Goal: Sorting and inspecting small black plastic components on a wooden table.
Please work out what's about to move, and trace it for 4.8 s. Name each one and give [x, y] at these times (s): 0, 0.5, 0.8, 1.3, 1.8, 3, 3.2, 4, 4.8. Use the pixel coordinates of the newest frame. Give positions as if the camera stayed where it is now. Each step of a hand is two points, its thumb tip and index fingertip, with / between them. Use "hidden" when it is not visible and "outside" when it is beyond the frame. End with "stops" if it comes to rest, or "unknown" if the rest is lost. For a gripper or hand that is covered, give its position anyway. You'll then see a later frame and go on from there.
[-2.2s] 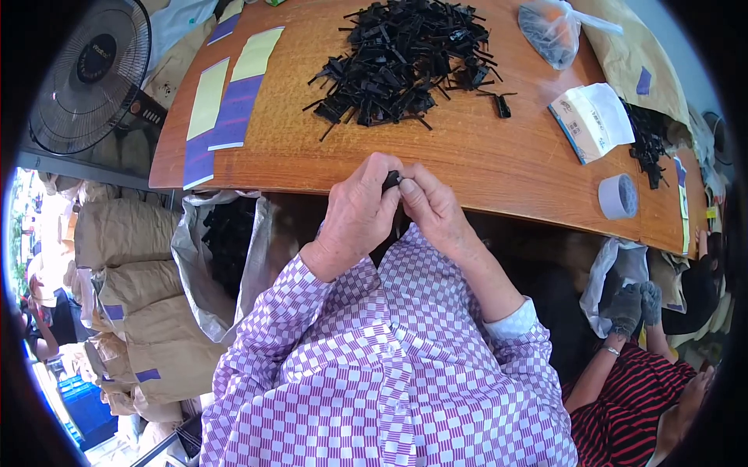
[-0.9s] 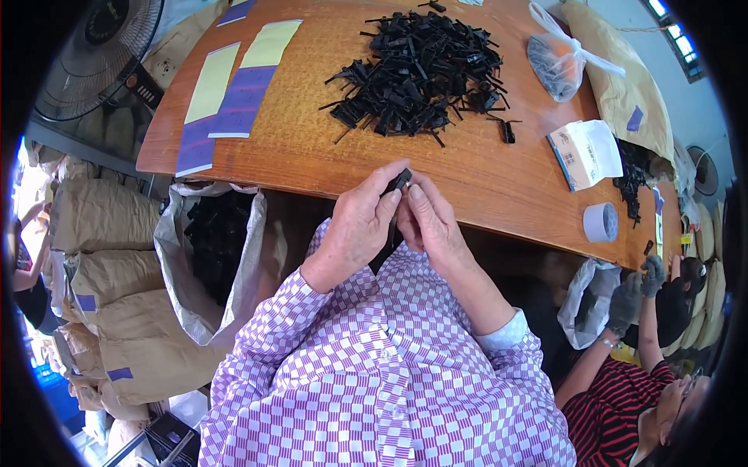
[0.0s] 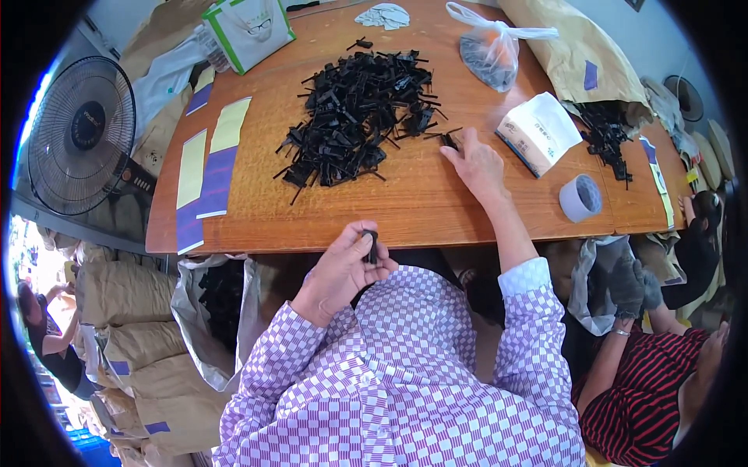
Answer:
small black plastic component: [370, 246] [338, 265] [324, 292] hidden hidden hidden hidden hidden hidden
small black plastic component: [449, 142] [366, 225] [336, 275] [327, 250] [349, 240] [333, 248] [321, 244] [237, 246] hidden
small metal trimming blade: hidden hidden hidden hidden hidden [365, 226] [341, 240] hidden [371, 199]
left hand: [364, 236]/[375, 226] [338, 220]/[370, 231] [323, 258]/[366, 252] [348, 258]/[339, 236] [353, 245]/[348, 229] [348, 256]/[349, 228] [333, 252]/[332, 227] [248, 253]/[241, 237] [297, 259]/[263, 226]
right hand: [445, 148]/[463, 142] [394, 227]/[386, 209] [372, 265]/[353, 253] [357, 250]/[356, 249] [359, 244]/[355, 247] [351, 238]/[347, 229] [343, 236]/[334, 233] [363, 184]/[367, 159] [361, 203]/[367, 224]

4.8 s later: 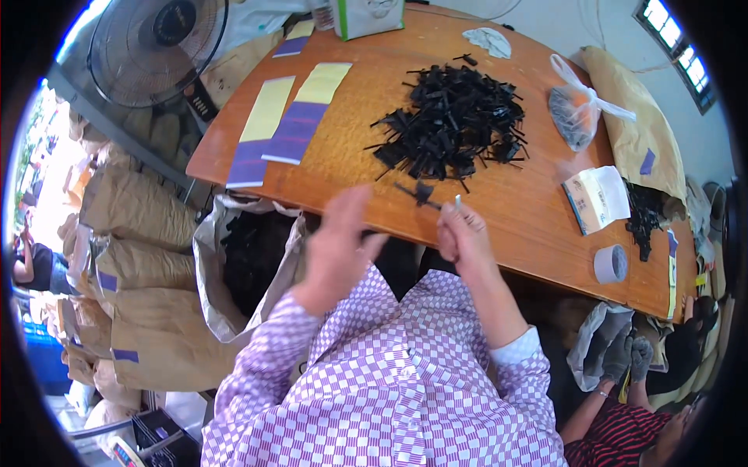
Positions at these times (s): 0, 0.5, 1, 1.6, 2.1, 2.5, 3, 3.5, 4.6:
small black plastic component: [422, 193] [388, 234] [394, 239] [442, 259] [424, 260] [407, 248] [404, 255] [403, 262] [400, 256]
small metal trimming blade: [458, 203] [430, 221] [402, 239] hidden hidden hidden hidden hidden [424, 249]
left hand: [370, 235]/[352, 191] [392, 242]/[391, 210] [399, 249]/[401, 225] [446, 268]/[444, 247] [425, 266]/[425, 249] [407, 257]/[407, 235] [395, 256]/[403, 240] [398, 258]/[402, 248] [397, 266]/[404, 239]
right hand: [448, 204]/[447, 224] [415, 233]/[409, 249] [407, 242]/[403, 244] [538, 259]/[531, 268] [444, 255]/[438, 270] [427, 255]/[421, 254] [421, 254]/[421, 257] [411, 260]/[413, 261] [412, 255]/[410, 252]

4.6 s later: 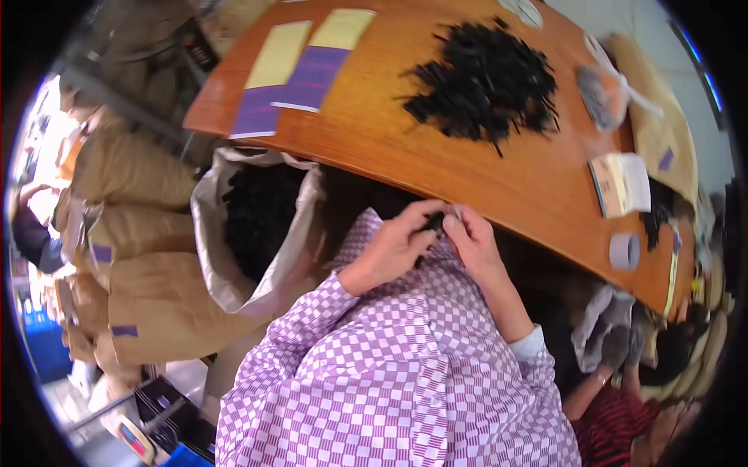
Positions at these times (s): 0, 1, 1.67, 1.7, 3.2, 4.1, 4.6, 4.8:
small black plastic component: hidden hidden [470, 136] [468, 140] [426, 221] [434, 219] [440, 230] [443, 221]
small metal trimming blade: [459, 217] [426, 218] [490, 148] [489, 153] [433, 223] [472, 216] [465, 217] [462, 211]
left hand: [430, 232]/[440, 204] [418, 224]/[430, 202] [391, 188]/[384, 143] [412, 189]/[411, 141] [431, 233]/[432, 212] [432, 217]/[443, 194] [445, 242]/[458, 213] [441, 233]/[454, 204]
right hand: [448, 222]/[443, 218] [433, 218]/[422, 205] [483, 148]/[483, 162] [480, 156]/[479, 171] [438, 228]/[434, 226] [460, 221]/[449, 215] [449, 225]/[442, 220] [463, 216]/[443, 218]

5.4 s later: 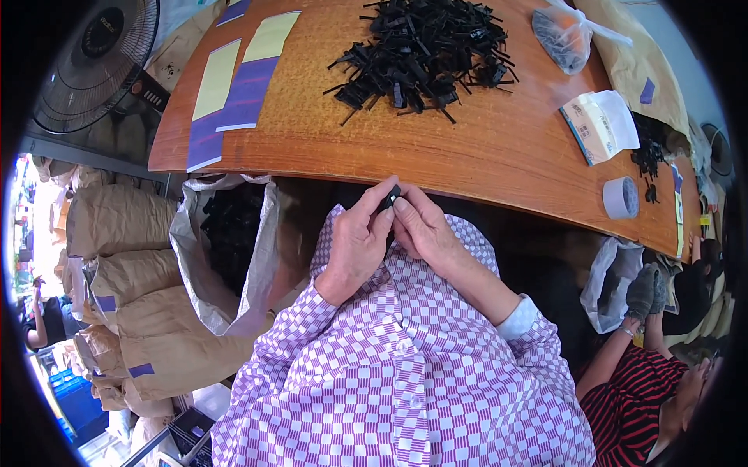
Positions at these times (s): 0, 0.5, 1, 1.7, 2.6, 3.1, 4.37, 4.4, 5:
small black plastic component: [390, 198] [383, 198] [383, 232] [382, 225] hidden hidden hidden hidden hidden
small black plastic component: hidden hidden [459, 101] [409, 181] [403, 195] [378, 178] [384, 207] [384, 207] [362, 202]
small metal trimming blade: [393, 200] [440, 149] [481, 107] hidden [410, 190] [416, 189] [396, 202] [396, 202] [373, 198]
left hand: [388, 210]/[392, 179] [388, 209]/[389, 182] [390, 195]/[400, 203] [399, 185]/[408, 170] [402, 203]/[408, 175] [375, 186]/[374, 161] [391, 218]/[388, 197] [392, 218]/[388, 197] [365, 206]/[361, 190]
right hand: [399, 201]/[383, 196] [431, 154]/[436, 144] [467, 112]/[471, 124] [422, 213]/[419, 202] [411, 194]/[400, 183] [407, 197]/[402, 190] [401, 211]/[397, 216] [401, 211]/[397, 214] [377, 202]/[374, 201]

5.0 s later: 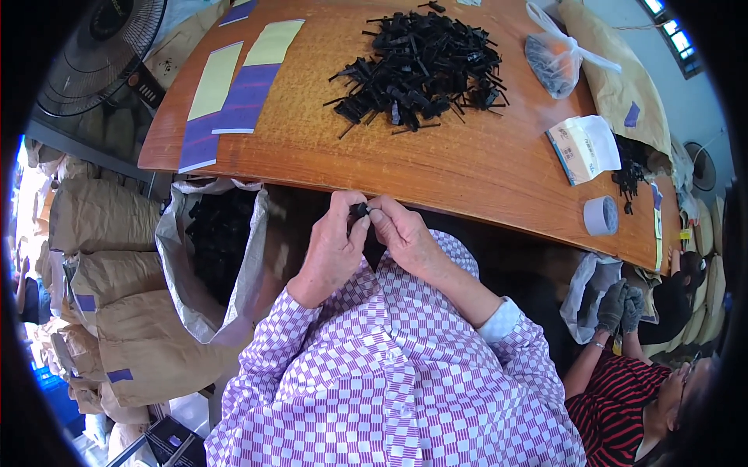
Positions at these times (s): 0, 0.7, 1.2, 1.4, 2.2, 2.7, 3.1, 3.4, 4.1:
small black plastic component: hidden [413, 141] [395, 201] [396, 204] [410, 231] [403, 221] [408, 227] [411, 230] [400, 216]
small metal trimming blade: [368, 209] hidden hidden hidden hidden hidden hidden [435, 217] [404, 217]
left hand: [360, 217]/[358, 201] [350, 198]/[342, 157] [404, 210]/[399, 185] [413, 217]/[406, 190] [410, 238]/[413, 218] [412, 230]/[411, 208] [402, 227]/[416, 205] [415, 240]/[429, 218] [400, 228]/[405, 194]
right hand: [373, 214]/[369, 213] [434, 155]/[437, 151] [415, 225]/[412, 211] [444, 229]/[442, 218] [419, 234]/[416, 235] [426, 227]/[418, 225] [426, 223]/[420, 219] [421, 229]/[408, 219] [410, 218]/[397, 210]

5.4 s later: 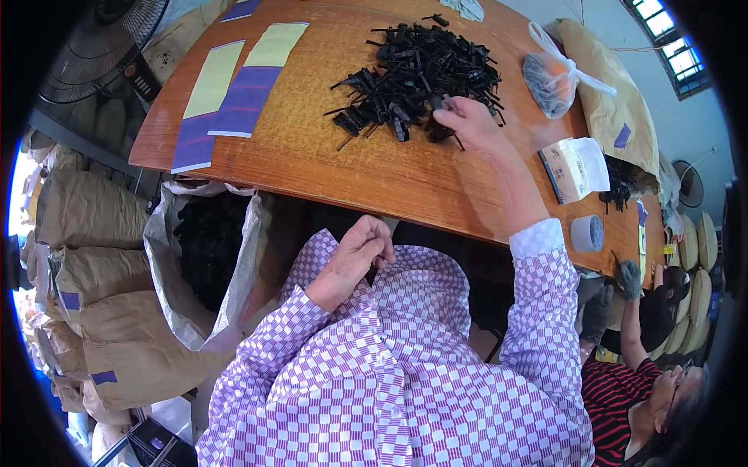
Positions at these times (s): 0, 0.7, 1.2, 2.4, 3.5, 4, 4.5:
small black plastic component: [438, 104] [405, 220] [392, 228] [402, 240] [399, 229] [280, 192] hidden
small black plastic component: [439, 134] [439, 134] [439, 134] [439, 134] [439, 134] [439, 134] [441, 162]
small metal trimming blade: hidden [422, 211] [401, 230] [432, 226] [400, 230] [429, 204] [456, 181]
left hand: [384, 234]/[388, 236] [416, 241]/[410, 196] [402, 242]/[400, 218] [401, 235]/[415, 218] [395, 240]/[405, 213] [278, 207]/[282, 180] [367, 219]/[355, 169]
right hand: [438, 115]/[444, 118] [417, 215]/[408, 215] [407, 233]/[399, 236] [418, 233]/[410, 232] [407, 233]/[392, 222] [421, 177]/[427, 163] [447, 186]/[453, 204]

